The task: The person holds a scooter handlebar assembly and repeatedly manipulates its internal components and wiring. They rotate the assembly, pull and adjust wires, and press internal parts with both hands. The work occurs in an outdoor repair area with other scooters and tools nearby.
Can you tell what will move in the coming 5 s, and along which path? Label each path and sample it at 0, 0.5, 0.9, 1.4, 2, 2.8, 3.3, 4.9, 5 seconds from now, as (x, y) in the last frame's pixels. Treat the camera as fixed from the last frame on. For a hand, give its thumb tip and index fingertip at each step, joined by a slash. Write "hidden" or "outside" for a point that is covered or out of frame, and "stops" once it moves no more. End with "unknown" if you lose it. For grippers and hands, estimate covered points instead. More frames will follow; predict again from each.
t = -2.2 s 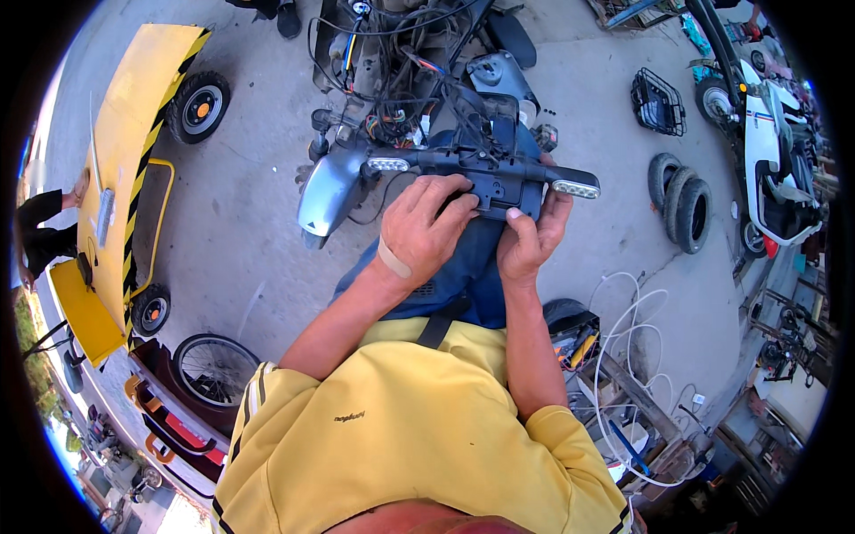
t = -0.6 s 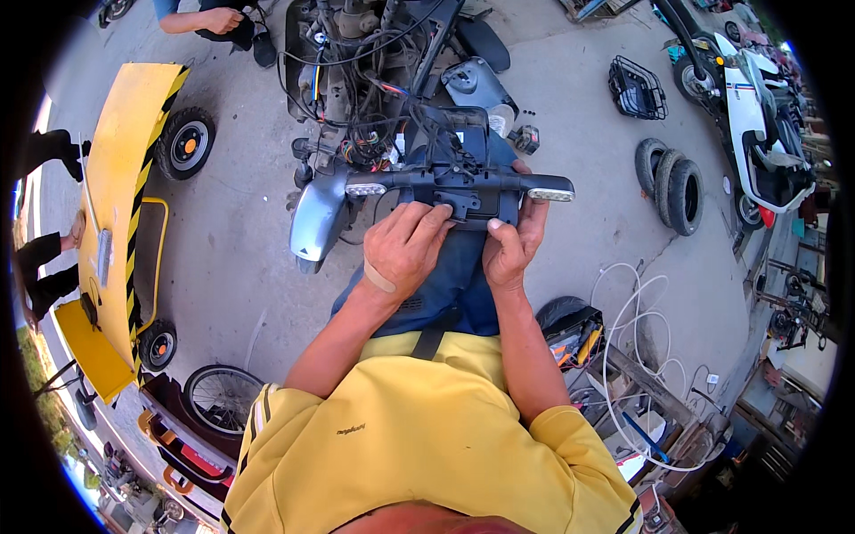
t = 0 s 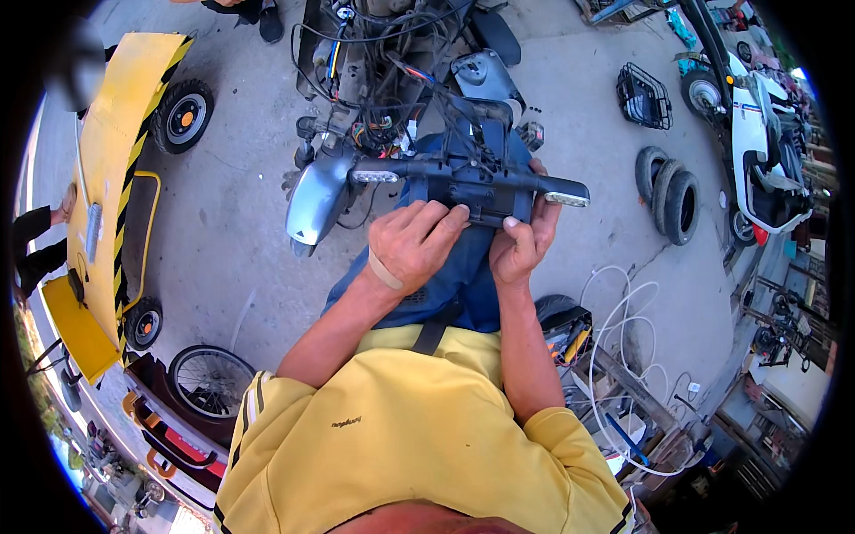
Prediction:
small black metal mounting bracket: (470, 200) (472, 200) (473, 203) (476, 207) (469, 204) (453, 209) (457, 207) (473, 199) (473, 199)
left hand: (452, 227)/(460, 211) (453, 223)/(463, 204) (455, 224)/(464, 206) (463, 229)/(470, 212) (456, 227)/(464, 210) (440, 227)/(443, 213) (443, 223)/(448, 206) (469, 220)/(473, 196) (469, 220)/(474, 195)

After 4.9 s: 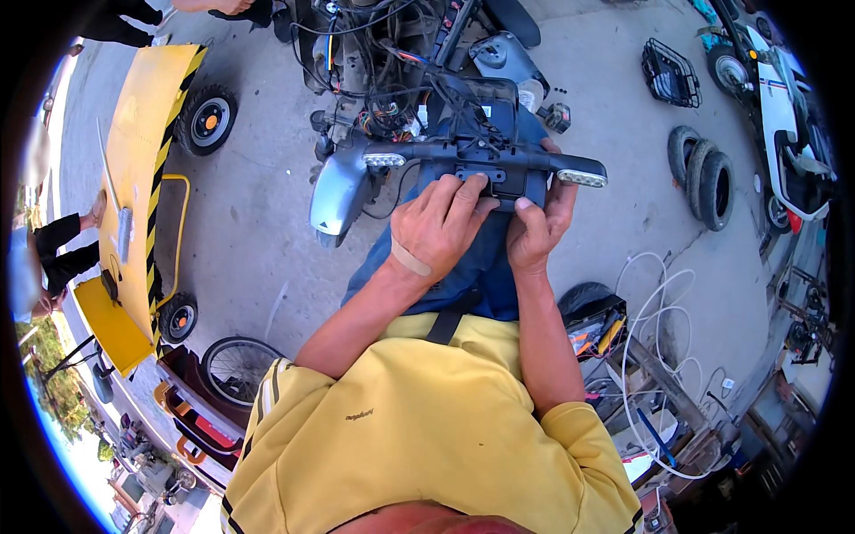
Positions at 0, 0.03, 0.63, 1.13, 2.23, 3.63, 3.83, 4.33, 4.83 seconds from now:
small black metal mounting bracket: (484, 182) (483, 181) (489, 183) (484, 180) (420, 124) outside outside outside outside
left hand: (481, 204)/(481, 177) (482, 203)/(482, 176) (482, 210)/(485, 182) (487, 207)/(484, 178) (412, 127)/(419, 100) outside outside outside outside
right hand: (522, 201)/(554, 148) (523, 201)/(554, 148) (524, 192)/(554, 153) (520, 185)/(553, 151) (514, 183)/(546, 151) stops

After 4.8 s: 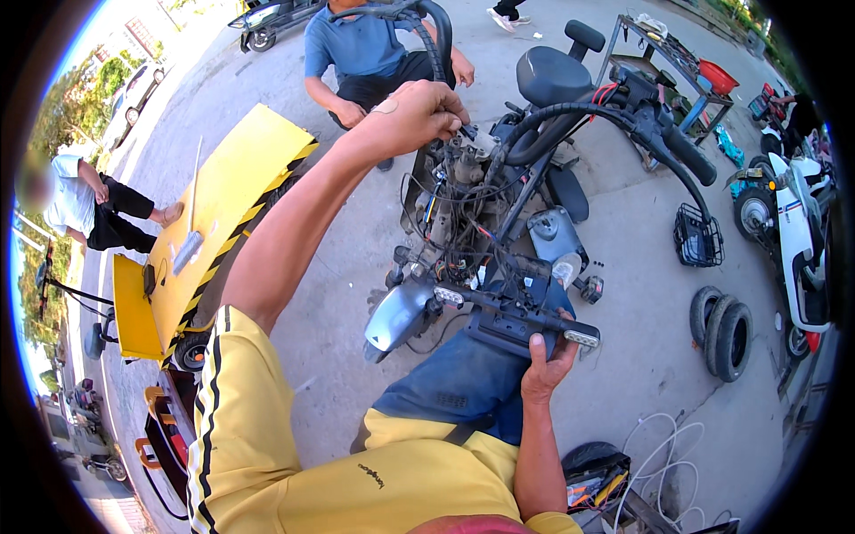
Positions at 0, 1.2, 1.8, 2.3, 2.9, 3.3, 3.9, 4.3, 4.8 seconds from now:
black scooter display assembly with turn signals: (516, 311) (516, 311) (520, 311) (519, 311) (514, 316) (512, 320) (495, 323) (510, 327) (453, 303)
small black metal mounting bracket: (466, 131) (477, 140) (486, 139) (482, 136) (468, 163) (456, 188) hidden hidden hidden
left hand: (454, 120)/(460, 117) (478, 129)/(480, 139) (485, 132)/(489, 139) (481, 126)/(488, 136) (463, 108)/(462, 118) (468, 202)/(474, 179) (474, 357)/(474, 319) (487, 362)/(498, 326) (447, 340)/(437, 314)
right hand: (535, 336)/(565, 314) (539, 335)/(568, 312) (544, 335)/(574, 312) (542, 335)/(572, 314) (534, 331)/(563, 306) (526, 339)/(557, 316) (490, 345)/(520, 324) (519, 345)/(553, 322) (424, 354)/(459, 318)

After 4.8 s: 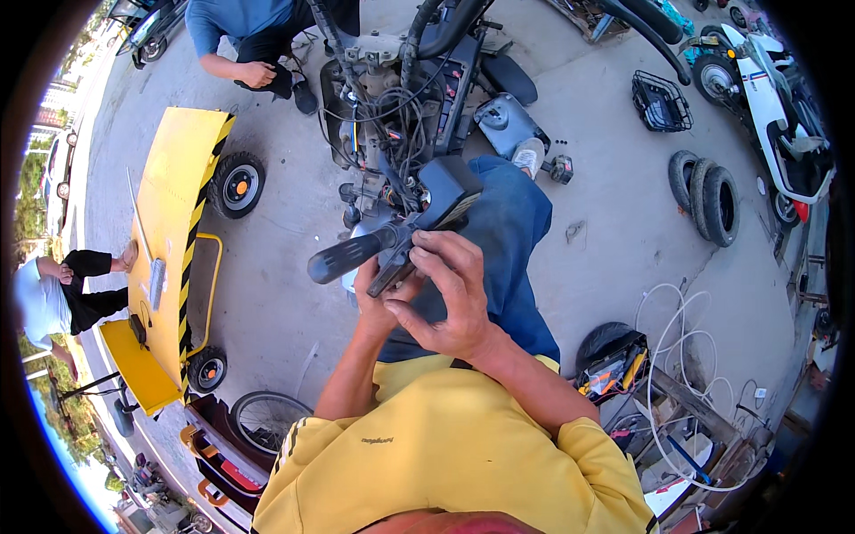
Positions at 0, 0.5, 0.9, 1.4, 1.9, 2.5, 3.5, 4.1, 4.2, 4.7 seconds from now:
black scooter display assembly with turn signals: (412, 230) (392, 198) (377, 150) (345, 63) (364, 25) (375, 24) (541, 123) (535, 198) (532, 203) (527, 206)
small black metal mounting bracket: hidden hidden hidden hidden hidden (361, 152) (403, 169) (467, 205) (471, 207) (474, 210)
left hand: (420, 270)/(401, 245) (379, 243)/(374, 220) (362, 183)/(369, 180) (325, 90)/(351, 86) (362, 156)/(354, 123) (378, 146)/(372, 128) (401, 187)/(398, 177) (463, 220)/(462, 204) (464, 222)/(462, 206) (466, 228)/(461, 214)
right hand: (398, 298)/(418, 251) (426, 238)/(481, 163) (417, 237)/(437, 132) (390, 127)/(402, 30) (404, 6)/(410, 13) (427, 17)/(429, 15) (589, 192)/(526, 158) (549, 245)/(512, 210) (541, 253)/(513, 212) (523, 256)/(512, 209)

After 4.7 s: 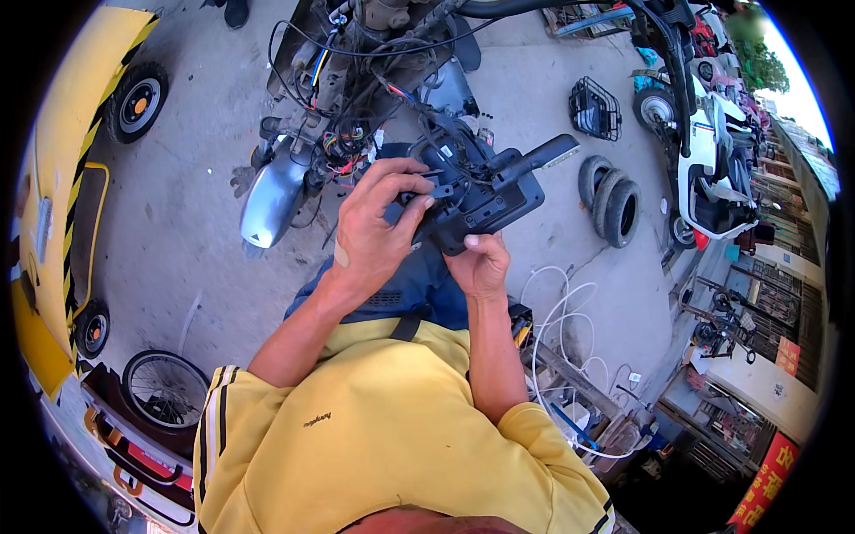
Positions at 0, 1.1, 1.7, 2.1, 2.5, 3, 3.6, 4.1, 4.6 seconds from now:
black scooter display assembly with turn signals: (484, 190) (469, 197) (466, 194) (459, 188) (451, 184) (451, 188) (456, 185) (462, 182) (455, 183)
small black metal mounting bracket: (438, 186) (412, 192) (416, 193) (418, 191) (397, 181) (412, 174) (426, 183) (426, 183) (409, 184)
left hand: (424, 202)/(424, 187) (402, 205)/(399, 197) (404, 191)/(398, 173) (409, 198)/(401, 193) (397, 190)/(389, 185) (413, 178)/(406, 169) (407, 178)/(405, 167) (410, 184)/(404, 173) (395, 190)/(387, 180)
right hand: (472, 240)/(464, 187) (455, 233)/(456, 187) (451, 229)/(456, 185) (450, 224)/(450, 183) (445, 223)/(443, 182) (443, 225)/(443, 184) (452, 223)/(448, 179) (450, 227)/(448, 182) (442, 230)/(448, 185)

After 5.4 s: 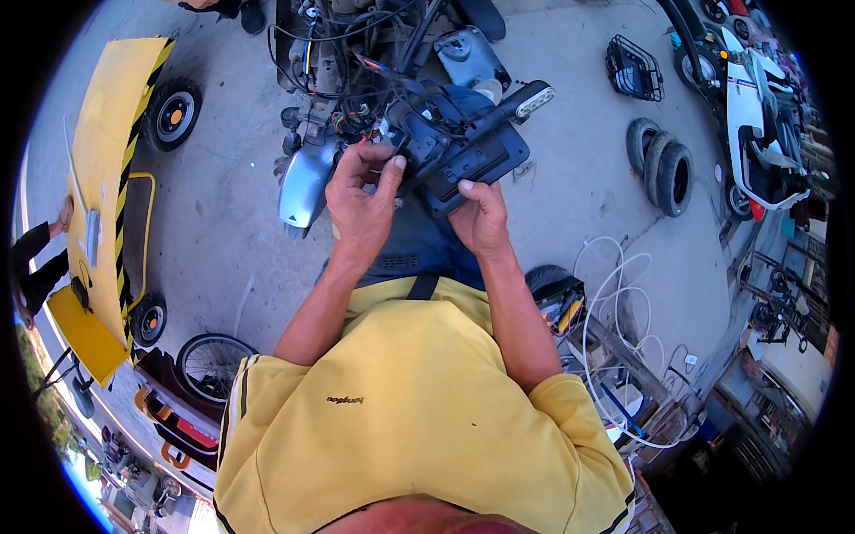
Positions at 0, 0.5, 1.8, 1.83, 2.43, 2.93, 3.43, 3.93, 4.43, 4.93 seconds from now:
small black metal mounting bracket: (410, 148) (407, 143) (406, 145) (407, 145) (405, 144) (407, 144) (404, 146) (390, 138) (392, 143) (394, 144)
left hand: (399, 160)/(388, 154) (391, 153)/(384, 149) (394, 156)/(385, 152) (394, 156)/(385, 152) (390, 156)/(382, 150) (393, 156)/(384, 150) (388, 157)/(384, 150) (375, 149)/(373, 147) stops
right hand: (459, 185)/(454, 150) (448, 177)/(445, 156) (451, 170)/(449, 151) (451, 170)/(449, 152) (457, 178)/(455, 147) (467, 177)/(456, 145) (479, 175)/(457, 143) (485, 171)/(447, 141) stops

